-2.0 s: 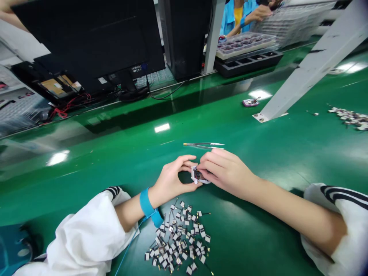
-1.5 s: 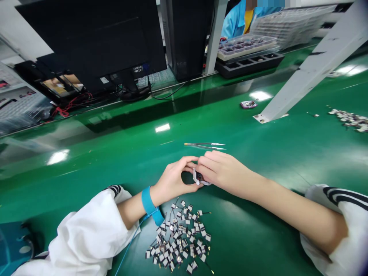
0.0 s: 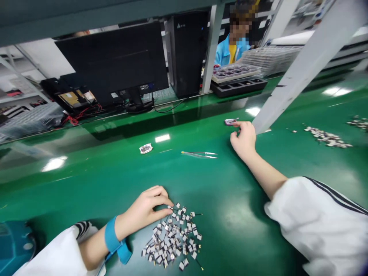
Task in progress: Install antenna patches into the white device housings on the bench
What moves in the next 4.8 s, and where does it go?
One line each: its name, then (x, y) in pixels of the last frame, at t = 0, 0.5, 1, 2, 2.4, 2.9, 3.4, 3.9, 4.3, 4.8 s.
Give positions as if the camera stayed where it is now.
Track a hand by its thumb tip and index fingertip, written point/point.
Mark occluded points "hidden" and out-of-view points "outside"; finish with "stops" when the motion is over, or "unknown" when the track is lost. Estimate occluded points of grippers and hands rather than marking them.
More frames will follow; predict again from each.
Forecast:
white device housing: (231, 122) (228, 123) (202, 147) (187, 172) (188, 172) (190, 174) (191, 174) stops
small antenna patch with wire: (172, 209) (167, 196) (165, 186) hidden hidden hidden hidden hidden hidden hidden
left hand: (172, 211)/(174, 208) (163, 196)/(171, 197) (163, 188)/(167, 187) (184, 187)/(189, 183) stops
right hand: (235, 133)/(232, 125) (226, 122)/(230, 116) (207, 152)/(207, 137) (191, 188)/(184, 169) (191, 188)/(184, 169) stops

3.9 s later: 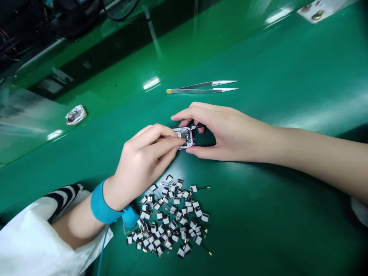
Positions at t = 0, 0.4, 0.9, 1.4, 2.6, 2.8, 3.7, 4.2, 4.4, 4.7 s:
white device housing: (183, 138) (183, 137) (183, 137) (182, 138) (178, 139) (178, 139) (189, 148) (189, 147) (187, 148) (186, 148)
small black stick tool: (200, 126) (200, 125) (200, 126) (207, 109) (198, 137) (197, 137) hidden hidden hidden hidden
left hand: (178, 148)/(186, 143) (179, 148)/(186, 143) (179, 148)/(187, 143) (177, 148)/(186, 143) (176, 146)/(184, 145) (175, 146)/(183, 145) (172, 153)/(184, 120) (191, 158)/(186, 110) (189, 159)/(183, 109) (192, 160)/(183, 110)
right hand: (190, 148)/(173, 126) (190, 148)/(173, 126) (189, 148)/(174, 126) (199, 119)/(184, 118) (190, 141)/(202, 147) (189, 141)/(205, 147) (200, 129)/(203, 130) (200, 137)/(199, 143) (197, 136)/(196, 142) (181, 139)/(187, 138)

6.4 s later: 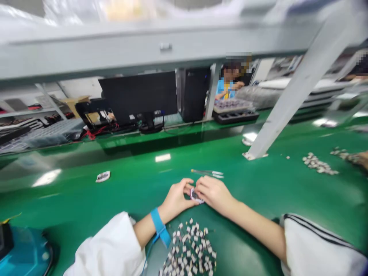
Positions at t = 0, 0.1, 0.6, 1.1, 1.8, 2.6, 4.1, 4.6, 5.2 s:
left hand: (200, 205)/(195, 184) (199, 205)/(195, 184) (193, 191)/(192, 183) (186, 178)/(188, 162) (150, 4)/(166, 4) unknown
right hand: (195, 191)/(196, 192) (193, 190)/(196, 190) (191, 190)/(194, 186) (185, 21)/(188, 16) (190, 8)/(196, 8) outside (232, 19)/(221, 28) outside/(158, 263) (224, 216)/(214, 213)

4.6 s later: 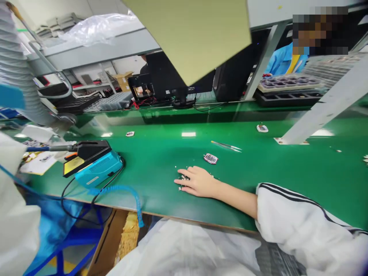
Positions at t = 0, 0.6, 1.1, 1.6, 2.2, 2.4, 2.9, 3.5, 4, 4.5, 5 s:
white device housing: (210, 159) (210, 159) (210, 159) (210, 159) (211, 153) (209, 150) (197, 138) (185, 123) stops
white device housing: (262, 128) (262, 128) (262, 128) (262, 128) (262, 128) (262, 128) (246, 127) (221, 145) (213, 149) (214, 145) (213, 143)
black sheet with yellow backing: hidden (205, 197) (198, 206) (197, 195) stops
right hand: (183, 191)/(176, 182) (228, 169)/(221, 169) (229, 202)/(221, 186) (224, 187)/(219, 175) (212, 157)/(211, 152) (212, 154)/(209, 149) (234, 131)/(241, 128) (224, 145)/(221, 138) (216, 153)/(214, 146) (213, 153)/(212, 146) (209, 155)/(208, 154)

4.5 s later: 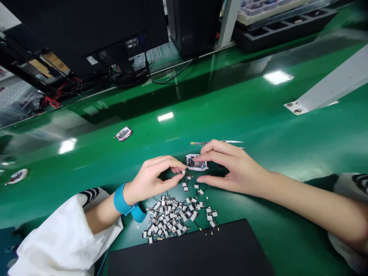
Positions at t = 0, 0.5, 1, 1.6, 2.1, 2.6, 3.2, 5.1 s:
white device housing: (197, 162) (194, 161) (194, 163) (191, 161) (190, 176) (192, 176) stops
small antenna patch with wire: (184, 172) (183, 177) (182, 173) (179, 165) hidden hidden hidden (187, 176)
left hand: (182, 177)/(185, 170) (181, 180)/(183, 175) (180, 175)/(190, 169) (180, 170)/(186, 166) (187, 183)/(191, 178) (188, 187)/(194, 183) (189, 185)/(193, 181) (194, 180)/(186, 178)
right hand: (199, 181)/(193, 161) (192, 189)/(190, 183) (201, 175)/(184, 150) (192, 177)/(189, 153) (200, 180)/(189, 162) (198, 185)/(188, 167) (199, 184)/(190, 167) (199, 182)/(191, 166)

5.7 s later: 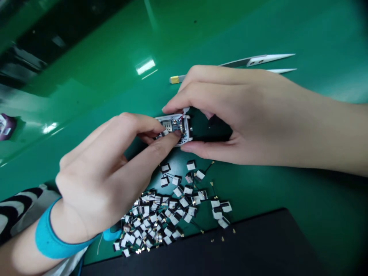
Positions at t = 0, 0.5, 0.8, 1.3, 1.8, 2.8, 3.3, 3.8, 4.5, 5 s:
small black stick tool: (212, 121) (212, 120) (213, 119) (212, 118) (211, 118) (212, 118) (212, 119) (212, 118) (230, 115) (252, 112)
right hand: (186, 143)/(171, 115) (185, 142)/(170, 114) (188, 141)/(171, 114) (185, 144)/(168, 113) (186, 143)/(170, 113) (189, 145)/(175, 116) (189, 145)/(173, 114) (187, 145)/(172, 116) (194, 135)/(172, 108) (226, 135)/(206, 107)

